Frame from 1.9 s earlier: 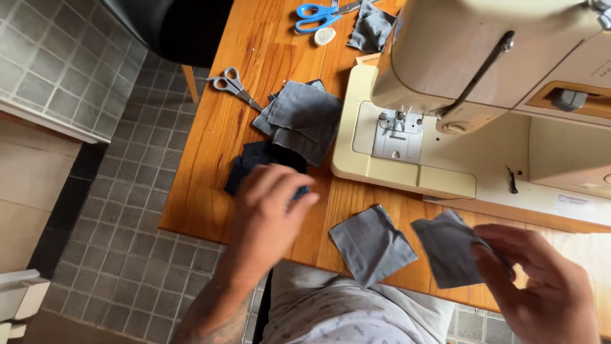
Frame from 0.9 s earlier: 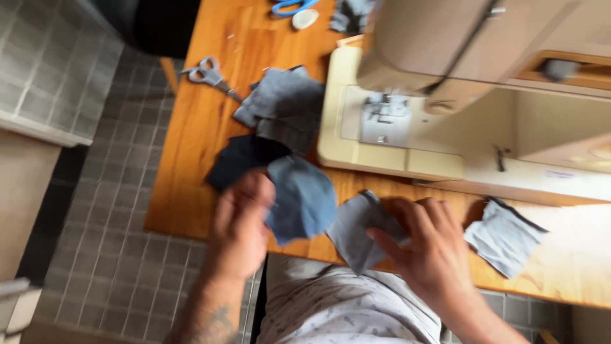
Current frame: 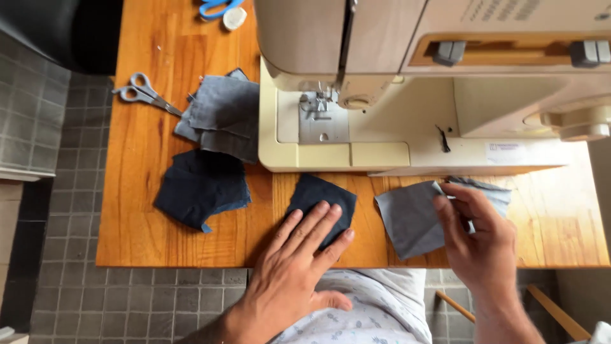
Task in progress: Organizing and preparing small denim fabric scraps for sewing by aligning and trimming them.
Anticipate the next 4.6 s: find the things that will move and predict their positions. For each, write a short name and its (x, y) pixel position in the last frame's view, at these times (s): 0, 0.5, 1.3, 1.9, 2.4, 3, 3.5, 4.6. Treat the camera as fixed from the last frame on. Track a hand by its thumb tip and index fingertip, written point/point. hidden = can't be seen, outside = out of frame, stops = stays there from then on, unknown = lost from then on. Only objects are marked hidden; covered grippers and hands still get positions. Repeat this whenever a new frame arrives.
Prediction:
gray denim square: (412, 219) (393, 227) (385, 221) (383, 226) (382, 224) (366, 219) (378, 215) (362, 243)
dark blue denim square: (323, 205) (320, 219) (322, 214) (320, 215) (321, 214) (323, 210) (318, 208) (352, 251)
left hand: (358, 308)/(352, 231) (358, 298)/(344, 214) (356, 275)/(347, 234) (341, 259)/(344, 244) (342, 255)/(342, 241) (336, 245)/(334, 233) (329, 249)/(329, 251) (367, 259)/(368, 249)
right hand: (439, 204)/(442, 191) (378, 254)/(373, 241) (361, 273)/(368, 252) (361, 268)/(365, 261) (372, 256)/(377, 251) (345, 255)/(352, 245) (382, 243)/(380, 239) (376, 253)/(377, 243)

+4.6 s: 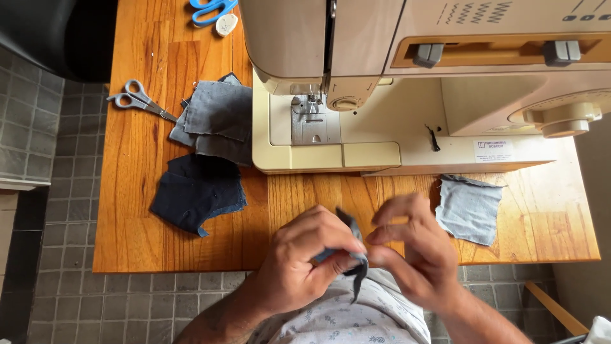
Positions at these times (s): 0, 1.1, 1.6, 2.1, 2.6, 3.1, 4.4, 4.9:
gray denim square: (355, 244) hidden (356, 213) (347, 206) hidden hidden hidden hidden
dark blue denim square: (346, 252) (348, 238) (359, 257) (357, 239) (356, 235) (356, 235) (323, 219) (286, 160)
left hand: (361, 260)/(362, 250) (332, 216)/(329, 196) (345, 233)/(339, 224) (329, 220)/(324, 218) (331, 217)/(324, 212) (333, 219)/(325, 214) (302, 201)/(294, 188) (294, 124)/(278, 121)
right hand: (371, 253)/(372, 244) (371, 231)/(375, 229) (376, 242)/(369, 241) (374, 205)/(370, 201) (375, 204)/(371, 200) (376, 205)/(375, 201) (363, 235)/(357, 228) (307, 187)/(309, 206)

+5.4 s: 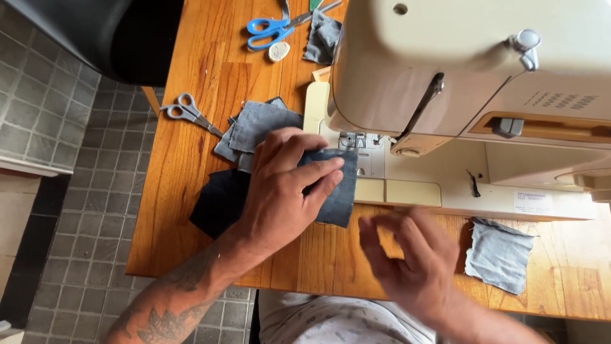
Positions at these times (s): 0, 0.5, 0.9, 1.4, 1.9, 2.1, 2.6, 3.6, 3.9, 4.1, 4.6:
dark blue denim square: (332, 189) (326, 181) (338, 181) (336, 171) (335, 169) (337, 170) (330, 180) (331, 186) (330, 185) (333, 185) (328, 182)
left hand: (342, 173)/(341, 162) (308, 162)/(312, 143) (340, 180)/(340, 165) (346, 183)/(347, 158) (339, 181)/(345, 153) (338, 180)/(346, 154) (339, 193)/(343, 170) (330, 162)/(326, 116) (328, 162)/(337, 131) (328, 164)/(352, 111) (321, 179)/(332, 119)
right hand: (366, 218)/(374, 228) (364, 195)/(365, 159) (362, 192)/(362, 153) (354, 205)/(360, 186) (356, 209)/(357, 186) (359, 208)/(355, 186) (349, 220)/(347, 191) (362, 217)/(355, 194) (363, 214)/(357, 193) (360, 213)/(356, 193) (351, 219)/(350, 186)

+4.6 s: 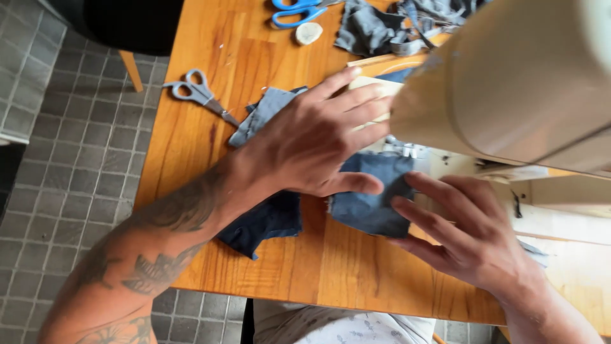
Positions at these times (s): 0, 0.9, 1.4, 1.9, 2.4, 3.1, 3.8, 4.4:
dark blue denim square: (370, 195) (365, 183) (381, 195) (386, 189) (386, 189) (389, 188) (386, 188) (391, 189)
left hand: (382, 199)/(384, 126) (373, 152)/(385, 124) (389, 176)/(384, 167) (401, 204)/(409, 159) (397, 209)/(406, 160) (399, 207)/(409, 160) (397, 206)/(405, 160) (401, 209)/(408, 162)
right hand: (393, 237)/(399, 202) (384, 233)/(400, 192) (388, 232)/(401, 192) (392, 231)/(406, 196) (410, 227)/(411, 214) (411, 231)/(414, 225) (484, 140)/(497, 132) (477, 183)/(502, 196)

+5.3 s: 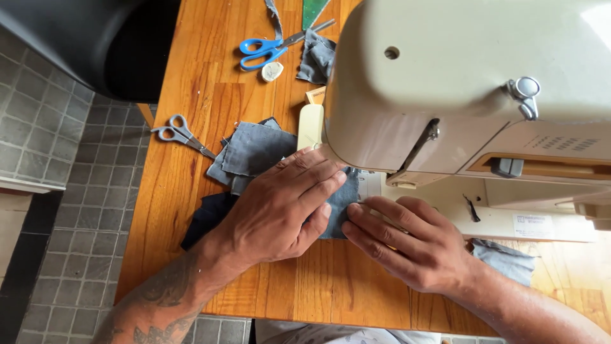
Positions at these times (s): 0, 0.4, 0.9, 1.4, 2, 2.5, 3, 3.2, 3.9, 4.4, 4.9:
right hand: (365, 238)/(348, 224) (360, 236)/(346, 224) (362, 236)/(345, 224) (363, 237)/(346, 224) (356, 236)/(346, 225) (361, 246)/(367, 241) outside outside/(607, 180) (593, 255)/outside (355, 241)/(346, 224) (365, 242)/(346, 225)

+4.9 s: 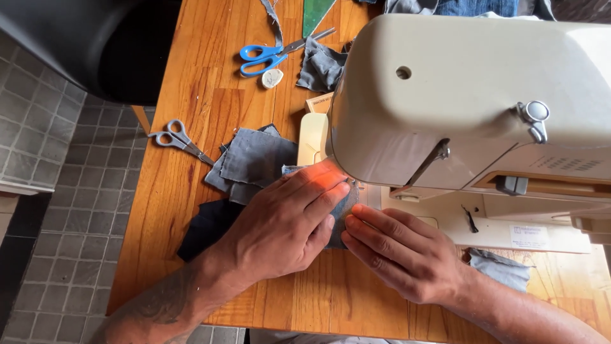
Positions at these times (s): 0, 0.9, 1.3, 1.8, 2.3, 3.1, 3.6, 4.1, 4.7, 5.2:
dark blue denim square: (342, 210) (340, 208) (340, 204) (340, 195) (329, 188) (324, 182) (324, 178) (323, 173) (319, 164) hidden
left hand: (331, 213)/(347, 187) (326, 212)/(346, 182) (326, 208)/(344, 178) (326, 200)/(336, 181) (337, 199)/(326, 178) (342, 196)/(334, 162) (345, 192)/(345, 144) (346, 179)/(326, 164) (346, 167)/(323, 160) (331, 147)/(342, 110)
right hand: (365, 252)/(346, 235) (358, 247)/(346, 234) (356, 242)/(350, 231) (345, 237)/(349, 225) (345, 239)/(349, 218) (345, 238)/(353, 207) (349, 245)/(356, 213) (352, 243)/(358, 215) (354, 245)/(357, 217) (358, 247)/(356, 223)

